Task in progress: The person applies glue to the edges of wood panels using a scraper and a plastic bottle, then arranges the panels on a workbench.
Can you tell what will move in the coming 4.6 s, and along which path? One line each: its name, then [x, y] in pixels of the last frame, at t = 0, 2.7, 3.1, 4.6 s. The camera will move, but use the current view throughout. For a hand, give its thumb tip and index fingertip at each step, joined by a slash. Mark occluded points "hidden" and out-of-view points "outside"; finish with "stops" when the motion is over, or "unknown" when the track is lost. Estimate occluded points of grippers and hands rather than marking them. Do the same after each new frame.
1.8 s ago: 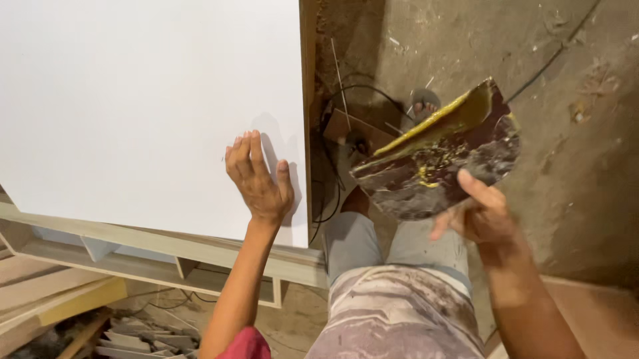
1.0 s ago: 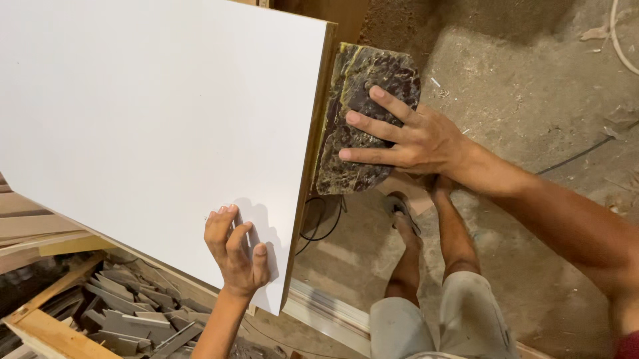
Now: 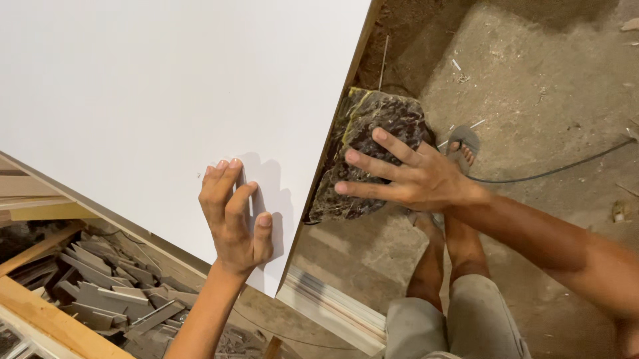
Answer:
dark glue-crusted scraper: [365, 155] [319, 254] [316, 256] outside
left hand: [264, 217]/[254, 184] [248, 235]/[249, 234] [248, 237]/[255, 211] [252, 206]/[254, 179]
right hand: [387, 174]/[342, 190] [327, 258]/[305, 283] [325, 258]/[303, 283] [465, 74]/outside

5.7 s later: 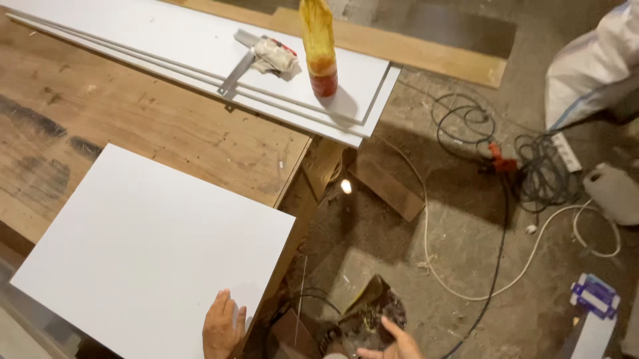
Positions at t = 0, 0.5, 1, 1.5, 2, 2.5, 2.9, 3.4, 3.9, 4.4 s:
dark glue-crusted scraper: hidden [415, 189] [418, 36] outside [344, 28] [338, 77] [343, 80] [362, 26] [339, 82] [336, 108]
yellow plastic glue bottle: [318, 48] [318, 48] [319, 39] [340, 80] [330, 131] [327, 167] [335, 159] [335, 155] [340, 159] [339, 178]
left hand: [244, 308]/[235, 301] [320, 183]/[311, 178] [343, 33]/[295, 24] [364, 62]/[322, 64] [353, 121]/[312, 126] [350, 166]/[308, 172] [358, 151]/[311, 157] [363, 148]/[313, 158] [361, 154]/[314, 159] [357, 163]/[313, 172]

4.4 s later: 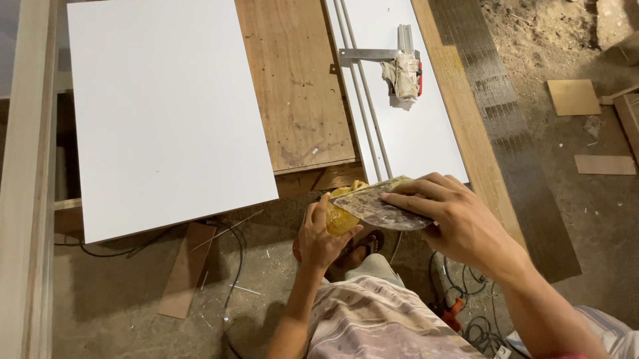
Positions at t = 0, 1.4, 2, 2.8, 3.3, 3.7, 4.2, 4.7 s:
dark glue-crusted scraper: [384, 204] [416, 203] [496, 132] [493, 61] [521, 33] hidden hidden hidden
yellow plastic glue bottle: [340, 215] [344, 209] [395, 140] [405, 131] [411, 126] stops
left hand: [361, 227]/[328, 195] [366, 231]/[338, 190] [435, 156]/[412, 112] [468, 117]/[430, 77] [304, 221]/[290, 221] [168, 270]/[162, 280] [80, 225]/[81, 248] [93, 225]/[90, 232]
right hand: [420, 220]/[389, 200] [442, 224]/[427, 207] [501, 157]/[490, 132] [486, 97]/[479, 66] [508, 142]/[559, 86] [300, 173]/[310, 163] [271, 176]/[273, 183] [257, 175]/[268, 182]

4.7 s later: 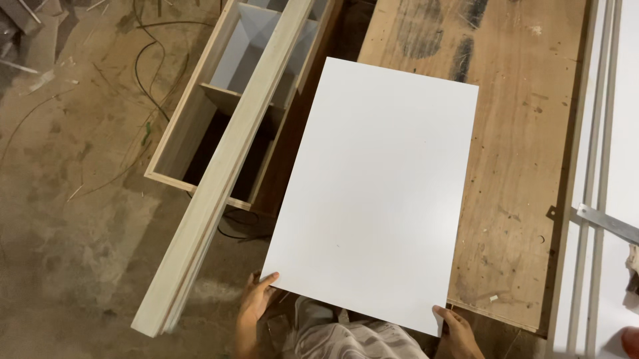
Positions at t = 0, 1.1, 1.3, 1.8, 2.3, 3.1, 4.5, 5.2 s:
white laminated wood panel: [377, 189] [397, 61] [407, 38] outside outside outside outside hidden
left hand: [276, 273]/[264, 267] [303, 138]/[296, 141] [314, 111]/[300, 116] [340, 46]/[330, 54] outside/[356, 5] [360, 18]/[339, 26] outside outside/[415, 353]
right hand: [435, 306]/[435, 309] [448, 167]/[449, 179] [453, 141]/[453, 155] [474, 60]/[475, 77] [491, 16]/[490, 34] [600, 110]/[591, 136] outside outside

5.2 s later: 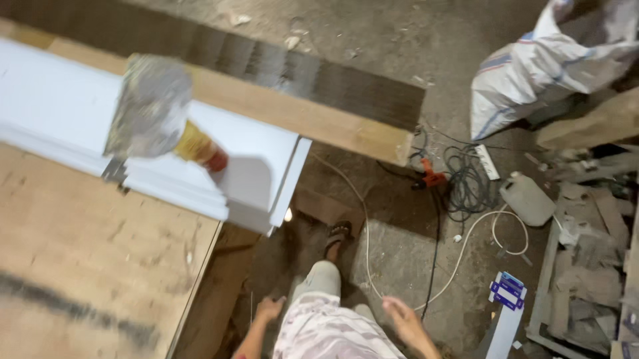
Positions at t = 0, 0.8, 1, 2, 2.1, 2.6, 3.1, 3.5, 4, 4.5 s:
left hand: [287, 296]/[280, 300] [403, 192]/[405, 186] [433, 167]/[430, 160] unknown

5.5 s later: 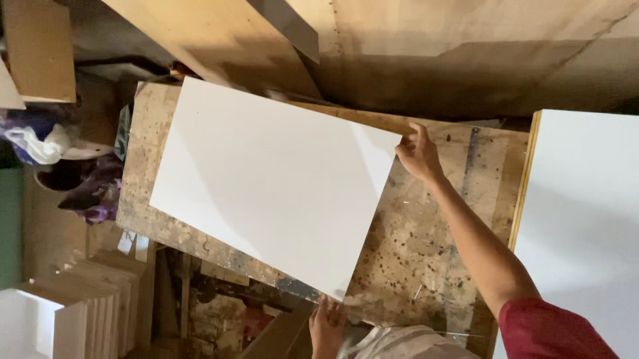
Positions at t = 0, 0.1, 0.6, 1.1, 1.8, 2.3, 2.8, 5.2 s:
white laminated wood panel: [272, 179] [272, 180] [265, 196] [256, 212] [261, 213] [253, 221] [262, 229] hidden
left hand: [321, 296]/[330, 298] [321, 297]/[325, 311] [285, 318]/[295, 318] [238, 334]/[253, 324] [241, 336]/[237, 323] [201, 351]/[214, 345] outside unknown
right hand: [398, 146]/[411, 124] [398, 147]/[410, 125] [388, 210]/[396, 190] [349, 307]/[362, 290] [322, 320]/[340, 334] [280, 285]/[281, 277] [292, 353]/[286, 336] [488, 247]/[471, 235]

